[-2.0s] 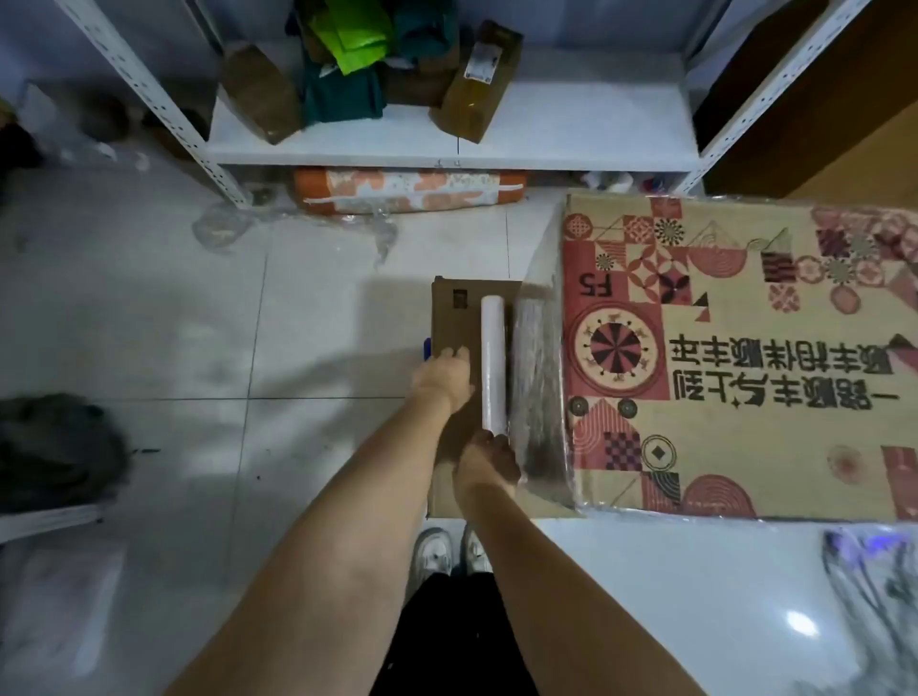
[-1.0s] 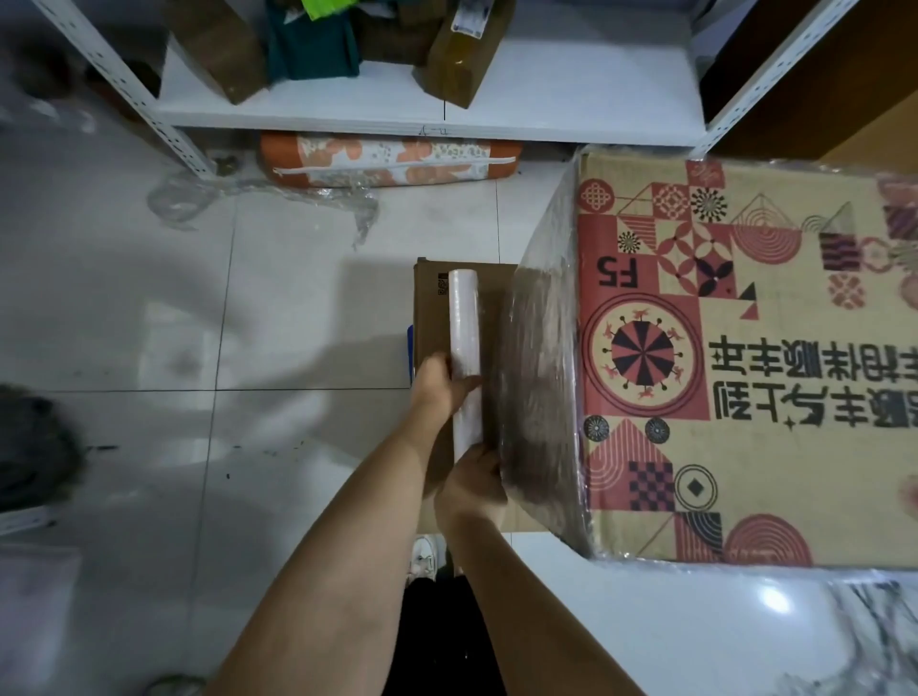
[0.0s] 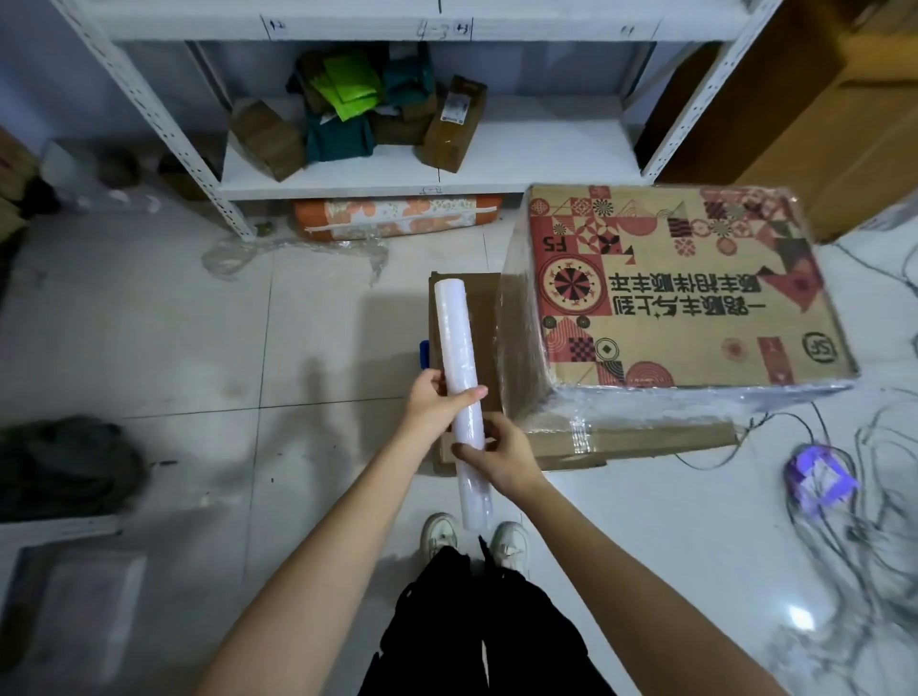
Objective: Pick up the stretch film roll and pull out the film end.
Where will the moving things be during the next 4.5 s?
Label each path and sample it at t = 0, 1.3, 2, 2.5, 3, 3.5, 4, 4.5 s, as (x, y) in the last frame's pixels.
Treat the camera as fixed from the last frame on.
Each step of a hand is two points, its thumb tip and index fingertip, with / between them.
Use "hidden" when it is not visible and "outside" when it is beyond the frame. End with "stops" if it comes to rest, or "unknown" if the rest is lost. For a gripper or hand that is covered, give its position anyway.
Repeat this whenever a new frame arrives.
white stretch film roll: (465, 406) (759, 529) (761, 521) (768, 544) (762, 558) (771, 568) (765, 570) (763, 578)
left hand: (485, 390)/(453, 380) (755, 495)/(732, 459) (724, 470)/(749, 485) (768, 500)/(750, 497) (722, 498)/(740, 516) (736, 510)/(739, 509) (747, 476)/(756, 480) (802, 482)/(756, 474)
right hand: (454, 447)/(467, 423) (799, 555)/(752, 507) (791, 544)/(747, 486) (801, 577)/(767, 511) (784, 552)/(744, 532) (800, 562)/(747, 557) (793, 566)/(754, 513) (766, 555)/(761, 504)

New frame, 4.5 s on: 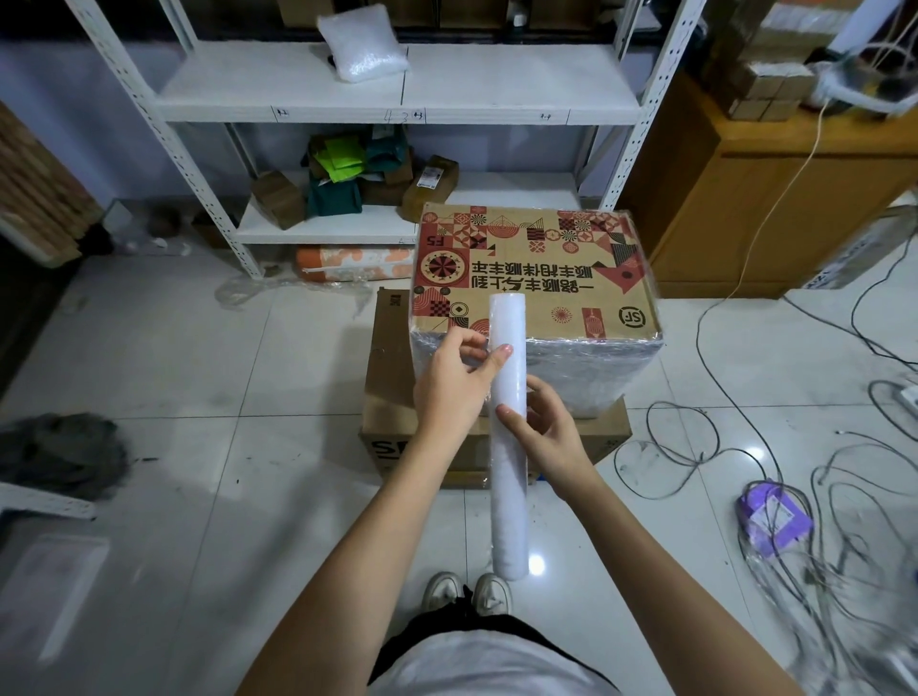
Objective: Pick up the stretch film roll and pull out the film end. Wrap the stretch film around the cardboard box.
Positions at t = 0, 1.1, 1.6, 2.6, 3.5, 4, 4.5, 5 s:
white stretch film roll: (508, 433) (533, 433) (523, 422) (535, 402) (544, 389) (549, 394) (559, 406) (549, 432)
left hand: (508, 343)/(487, 345) (463, 349)/(463, 348) (518, 450)/(502, 437) (492, 422)/(492, 420) (494, 449)/(492, 437) (518, 495)/(515, 467) (532, 414)/(524, 404) (511, 352)/(523, 364)
right hand: (500, 408)/(506, 378) (528, 385)/(519, 404) (506, 375)/(508, 386) (529, 347)/(532, 373) (542, 332)/(544, 360) (540, 335)/(541, 364) (550, 345)/(529, 368) (526, 388)/(518, 386)

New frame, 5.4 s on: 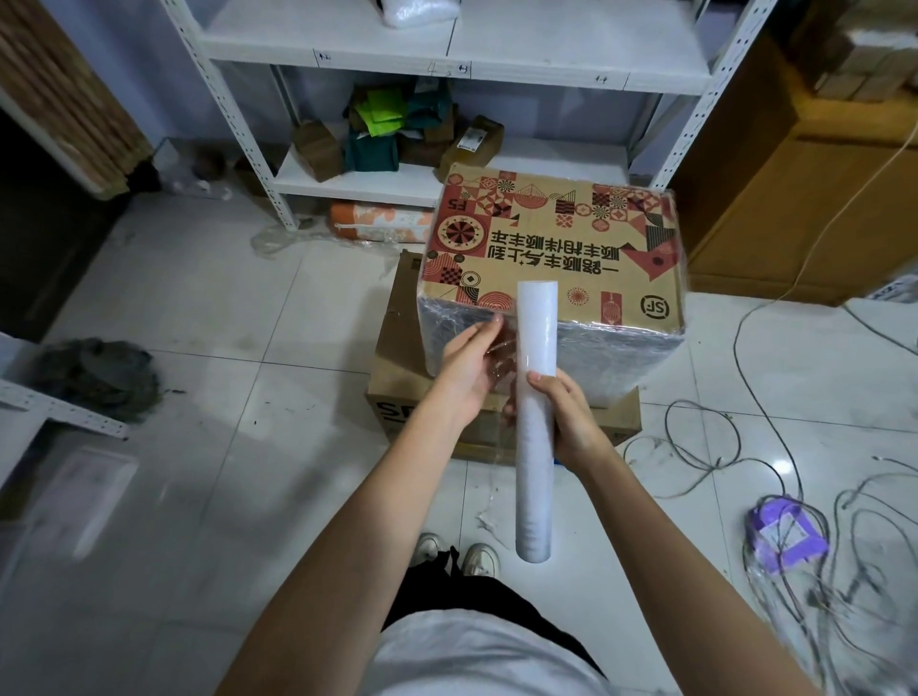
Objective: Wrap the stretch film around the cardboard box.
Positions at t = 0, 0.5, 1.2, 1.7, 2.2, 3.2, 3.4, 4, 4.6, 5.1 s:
white stretch film roll: (535, 420) (516, 405) (440, 384) (439, 361) (449, 365) (449, 358) stops
left hand: (501, 321)/(508, 325) (482, 299)/(488, 298) (398, 288)/(403, 292) (397, 287)/(400, 289) (398, 294)/(399, 296) (414, 288)/(415, 291) (420, 288)/(421, 296) (422, 369)/(436, 368) (423, 395)/(422, 388) (418, 370)/(415, 363)
right hand: (519, 376)/(512, 378) (502, 361)/(500, 364) (425, 357)/(441, 353) (428, 355)/(446, 339) (443, 357)/(461, 335) (436, 334)/(463, 332) (439, 335)/(462, 332) (439, 335)/(459, 332) (440, 335)/(460, 334) (428, 350)/(463, 337)

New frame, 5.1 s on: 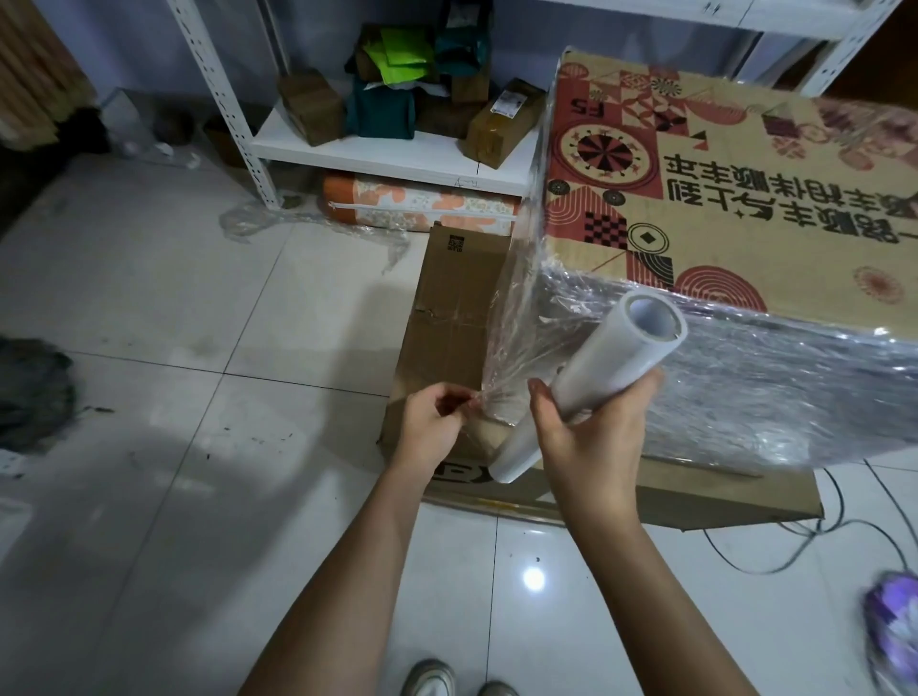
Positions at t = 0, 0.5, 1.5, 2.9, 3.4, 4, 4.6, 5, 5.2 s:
white stretch film roll: (577, 392) (584, 397) (596, 398) (601, 395) (608, 383) (606, 384) (599, 410) (620, 420) (636, 414)
left hand: (473, 408)/(474, 398) (473, 393)/(470, 387) (485, 393)/(482, 386) (498, 347)/(498, 346) (517, 350)/(503, 322) (531, 342)/(514, 292) (590, 272)/(591, 240) (599, 271)/(592, 238) (599, 272)/(592, 239)
right hand: (530, 382)/(601, 360) (543, 396)/(615, 367) (555, 410)/(612, 368) (567, 403)/(628, 363) (570, 401)/(631, 356) (566, 397)/(617, 356) (571, 407)/(615, 362) (572, 415)/(628, 380) (592, 418)/(641, 373)

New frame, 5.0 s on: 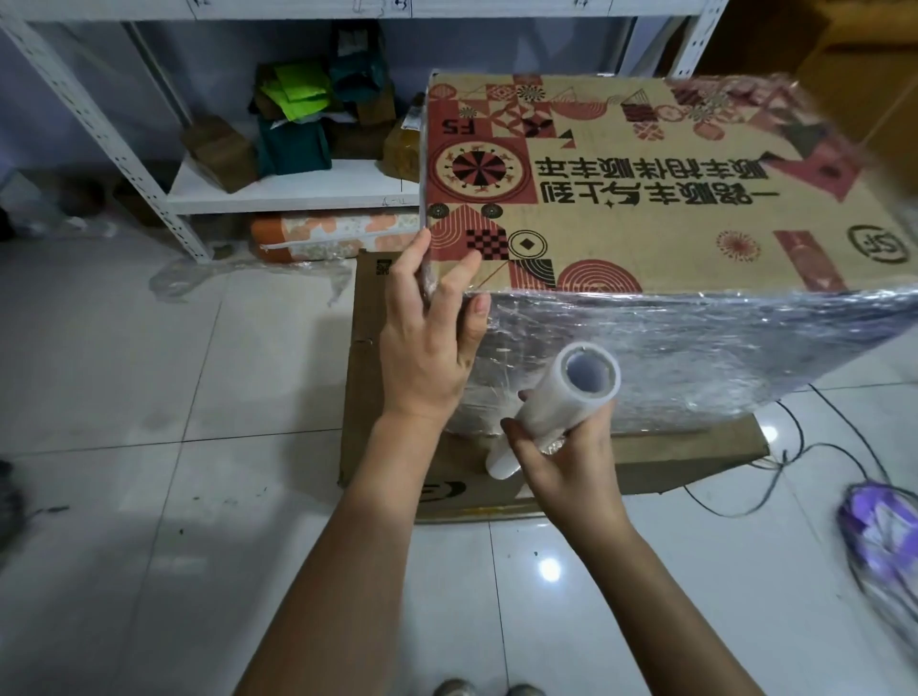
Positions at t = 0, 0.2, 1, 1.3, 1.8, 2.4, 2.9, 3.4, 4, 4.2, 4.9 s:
white stretch film roll: (548, 413) (561, 405) (580, 410) (583, 401) (591, 392) (594, 400) (599, 393) (599, 402) (617, 404) (629, 398) (649, 391)
left hand: (484, 283)/(476, 251) (485, 283)/(478, 251) (456, 481)/(484, 469) (443, 462)/(479, 463) (449, 464)/(465, 455) (489, 420)/(510, 420) (484, 377)/(550, 372) (505, 351)/(582, 328) (507, 378)/(580, 374) (500, 381)/(573, 369) (504, 401)/(570, 395)
right hand: (504, 418)/(547, 373) (524, 416)/(557, 365) (541, 424)/(597, 370) (548, 419)/(605, 361) (566, 409)/(607, 373) (557, 423)/(596, 396) (567, 415)/(599, 392) (552, 416)/(605, 396) (564, 401)/(617, 398) (583, 413)/(642, 399) (606, 413)/(652, 395)

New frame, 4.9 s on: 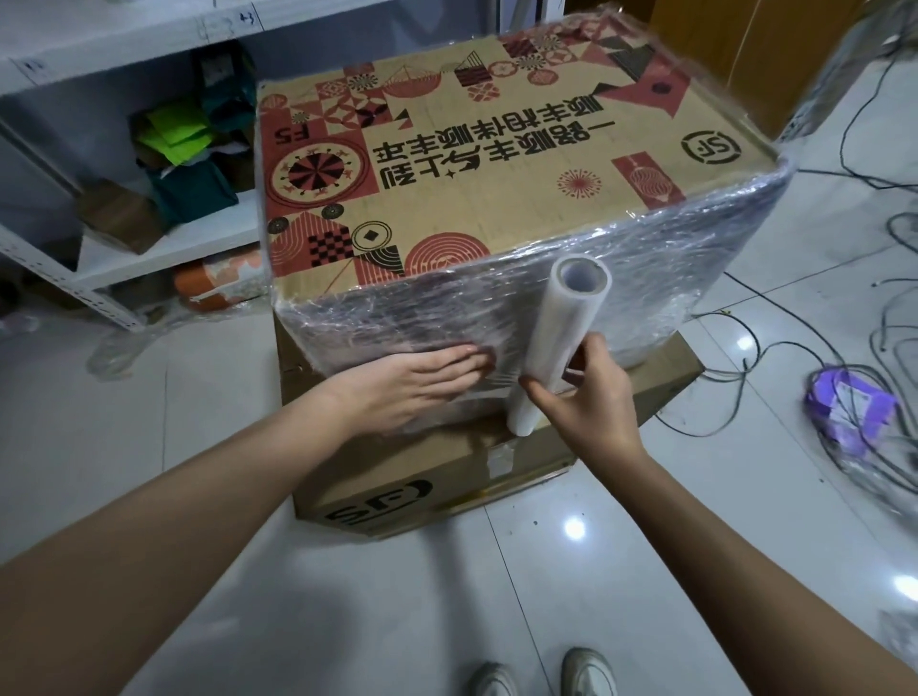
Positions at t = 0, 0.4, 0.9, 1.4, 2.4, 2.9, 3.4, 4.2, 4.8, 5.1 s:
white stretch film roll: (552, 349) (581, 365) (581, 348) (572, 348) (577, 337) (594, 335) (607, 349) (639, 352) (667, 353) (683, 348)
left hand: (424, 396)/(482, 372) (426, 394)/(483, 370) (459, 404)/(511, 398) (476, 417)/(523, 405) (493, 426)/(528, 403) (475, 385)/(527, 356) (495, 349)/(566, 316) (494, 364)/(556, 319) (495, 367)/(556, 320) (491, 369)/(558, 328)
right hand: (519, 380)/(556, 351) (556, 403)/(576, 365) (567, 388)/(584, 346) (546, 395)/(576, 341) (540, 370)/(588, 345) (573, 370)/(598, 330) (590, 388)/(603, 341) (605, 379)/(624, 334) (630, 374)/(652, 335) (666, 376)/(658, 341)

